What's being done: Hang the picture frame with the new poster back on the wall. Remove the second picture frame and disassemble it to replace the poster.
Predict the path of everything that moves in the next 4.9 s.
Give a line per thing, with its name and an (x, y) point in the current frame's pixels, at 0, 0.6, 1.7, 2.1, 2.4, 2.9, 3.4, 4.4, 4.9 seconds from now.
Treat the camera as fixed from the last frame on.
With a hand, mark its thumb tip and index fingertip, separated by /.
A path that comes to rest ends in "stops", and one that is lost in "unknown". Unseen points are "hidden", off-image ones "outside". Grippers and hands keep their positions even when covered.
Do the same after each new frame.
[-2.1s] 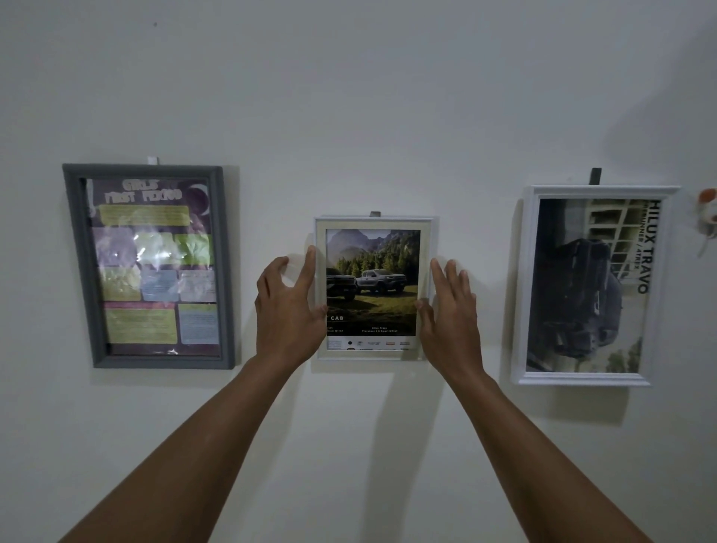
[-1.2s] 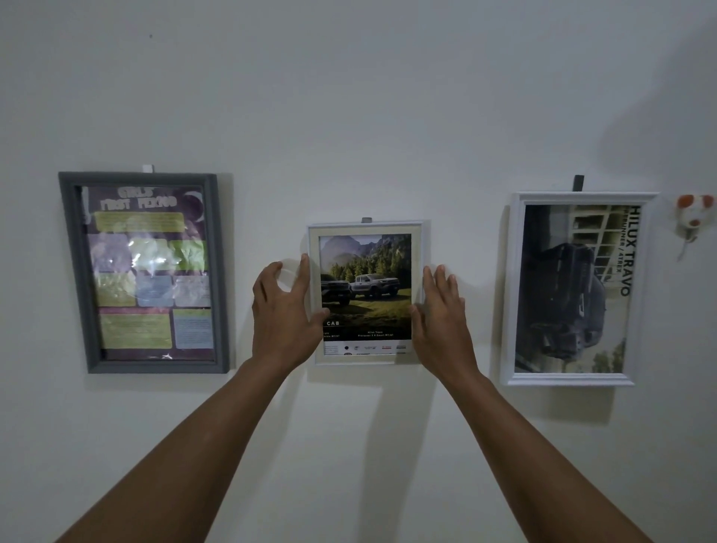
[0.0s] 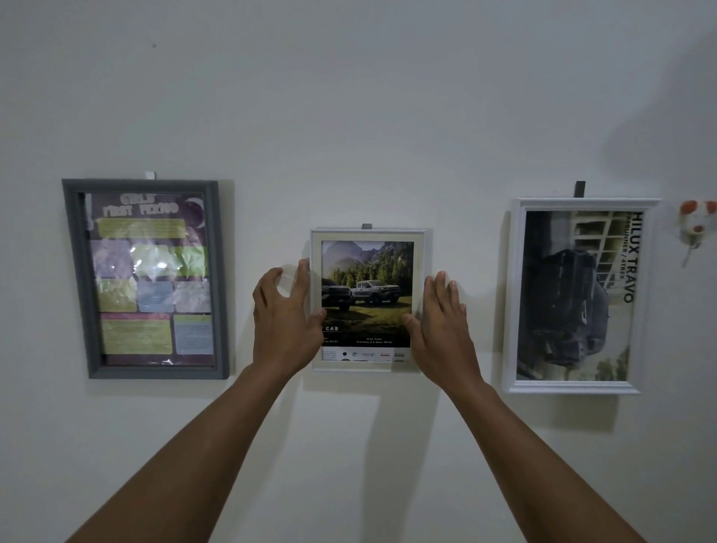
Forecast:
large white picture frame: (577, 296) (577, 296) (578, 293) (606, 281) (592, 323) outside outside outside outside
Hilux Travo car poster: (577, 296) (577, 296) (578, 293) (606, 281) (592, 323) outside outside hidden hidden
left hand: (321, 308)/(301, 261) (366, 304)/(355, 274) (531, 326)/(518, 294) (540, 314)/(529, 250) (521, 348)/(498, 271) outside/(255, 521) outside outside outside
right hand: (409, 311)/(432, 275) (448, 329)/(465, 299) (643, 330)/(643, 310) (675, 323)/(690, 265) (696, 363)/(691, 288) outside outside outside outside

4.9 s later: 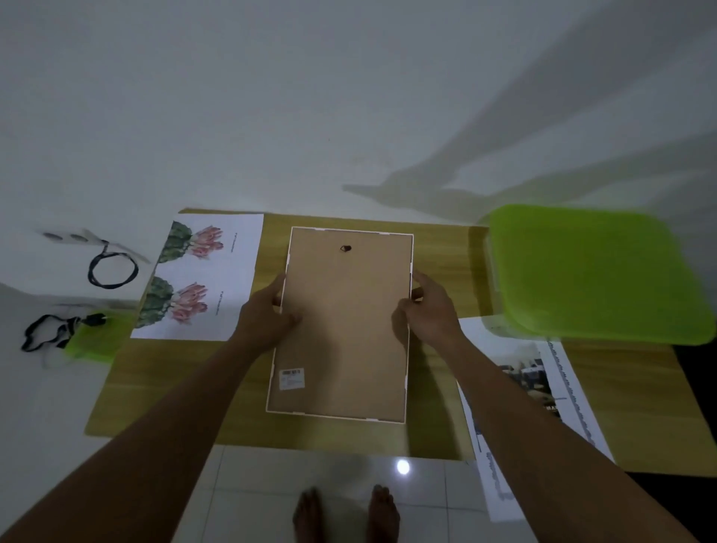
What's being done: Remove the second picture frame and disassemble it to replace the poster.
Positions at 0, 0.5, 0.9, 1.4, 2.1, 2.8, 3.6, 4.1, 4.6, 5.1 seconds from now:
brown backing board: (344, 320) (344, 319) (342, 319) (343, 318) (342, 317) (345, 320) (347, 316) (344, 312) (336, 305) (363, 287)
left hand: (302, 313)/(291, 267) (307, 309)/(303, 282) (306, 352)/(286, 299) (301, 401)/(280, 307) (312, 380)/(279, 303) (312, 337)/(288, 292) (308, 312)/(291, 287) (305, 310)/(292, 285) (293, 296)/(283, 272) (313, 266)/(303, 217)
right hand: (406, 302)/(399, 275) (396, 311)/(395, 300) (374, 302)/(384, 281) (346, 257)/(347, 260) (349, 252)/(355, 254) (352, 252)/(354, 257) (348, 251)/(350, 256) (374, 273)/(396, 268) (380, 283)/(392, 262) (412, 292)/(433, 244)

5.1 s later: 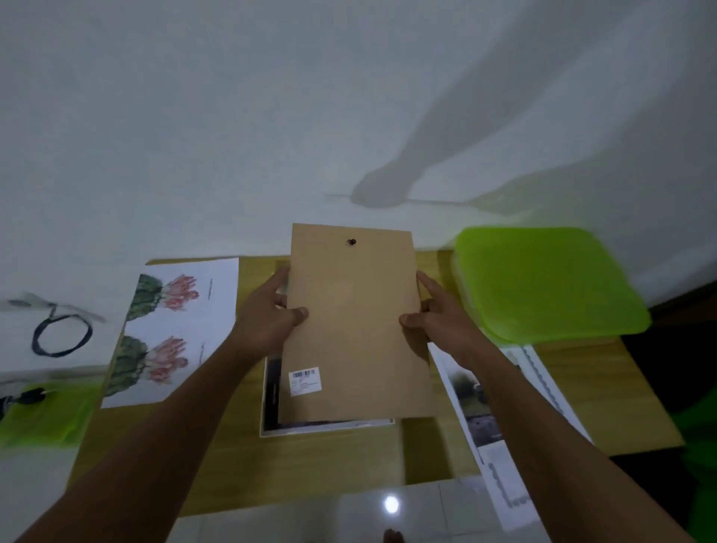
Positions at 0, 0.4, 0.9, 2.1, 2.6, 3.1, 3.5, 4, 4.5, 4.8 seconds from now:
brown backing board: (354, 320) (476, 307) (526, 294) (528, 288) stops
Hilux Travo car poster: (276, 386) (276, 386) (276, 386) (276, 386) (276, 386) (314, 346) stops
left hand: (306, 306)/(291, 259) (439, 290)/(422, 248) (506, 286)/(478, 260) (411, 317)/(385, 303) (293, 381)/(274, 359) (303, 396)/(271, 342) (302, 393)/(275, 345) (298, 392)/(277, 354) (300, 384)/(271, 346) (297, 376)/(274, 351)
right hand: (401, 318)/(413, 272) (529, 304)/(539, 271) (572, 286)/(580, 267) (464, 298)/(470, 292) (346, 365)/(361, 353) (334, 367)/(359, 344) (341, 360)/(364, 333) (349, 346)/(358, 325) (348, 348)/(374, 335) (354, 348)/(368, 338)

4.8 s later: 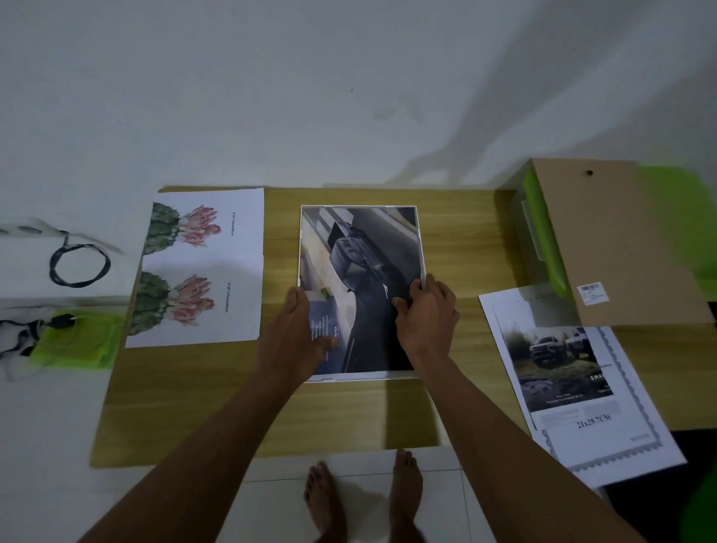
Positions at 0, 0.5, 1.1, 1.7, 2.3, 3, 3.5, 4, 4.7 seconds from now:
Hilux Travo car poster: (362, 290) (360, 290) (362, 287) (360, 282) (350, 279) (390, 234) (435, 304) (477, 393) (537, 395)
left hand: (336, 326)/(308, 297) (352, 331)/(305, 288) (337, 310)/(309, 281) (319, 283)/(310, 260) (300, 292)/(291, 261) (390, 261)/(389, 199) (376, 302)/(354, 228) (451, 398)/(432, 335) (534, 407)/(509, 358)
right hand: (398, 298)/(413, 288) (392, 296)/(410, 294) (390, 295)/(409, 297) (386, 292)/(406, 292) (399, 271)/(406, 264) (392, 166)/(389, 163) (575, 264)/(582, 223) (553, 381)/(556, 351) (613, 383)/(611, 363)

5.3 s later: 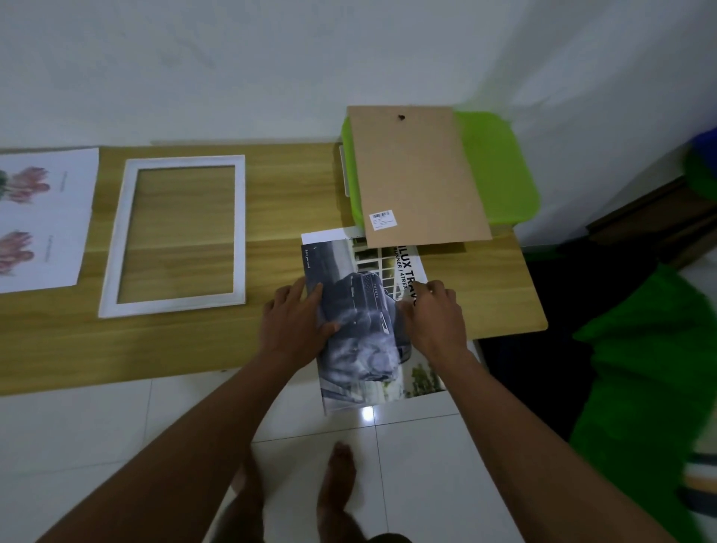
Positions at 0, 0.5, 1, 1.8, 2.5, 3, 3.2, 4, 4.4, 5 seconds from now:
white poster with pink flowers: (39, 221) (39, 221) (39, 221) outside outside (11, 127) (90, 195) (172, 226) (177, 229) (177, 232)
left hand: (339, 321)/(317, 279) (196, 268)/(176, 244) outside outside outside outside outside (137, 226)/(108, 187) (150, 244)/(133, 201) (164, 178)/(170, 151)
right hand: (406, 300)/(414, 287) (254, 252)/(269, 247) (31, 222)/(62, 214) (20, 231)/(58, 212) outside/(12, 155) outside/(9, 122) (109, 157)/(102, 138) (193, 207)/(223, 165) (179, 232)/(209, 197) (217, 174)/(246, 160)

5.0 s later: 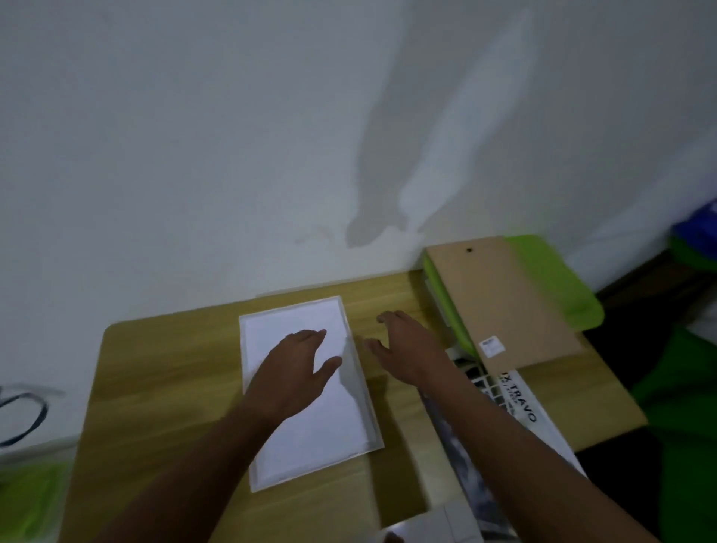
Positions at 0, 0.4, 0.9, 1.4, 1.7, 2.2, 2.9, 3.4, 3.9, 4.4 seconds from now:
brown backing board: (497, 302) (497, 302) (500, 304) (479, 310) (403, 337) (304, 368) (297, 377) (300, 386) stops
left hand: (339, 353)/(325, 323) (465, 308)/(440, 293) (474, 310)/(448, 297) (447, 326)/(423, 295) (366, 360)/(342, 323) (266, 393)/(246, 355) (255, 399)/(236, 360) (270, 402)/(241, 365) (278, 402)/(263, 361) (297, 420)/(270, 357)
right hand: (368, 337)/(379, 317) (498, 302)/(511, 289) (544, 307)/(549, 295) (520, 320)/(522, 294) (449, 343)/(445, 306) (357, 377)/(356, 335) (345, 392)/(352, 345) (338, 398)/(345, 357) (334, 393)/(344, 346) (331, 398)/(330, 343)

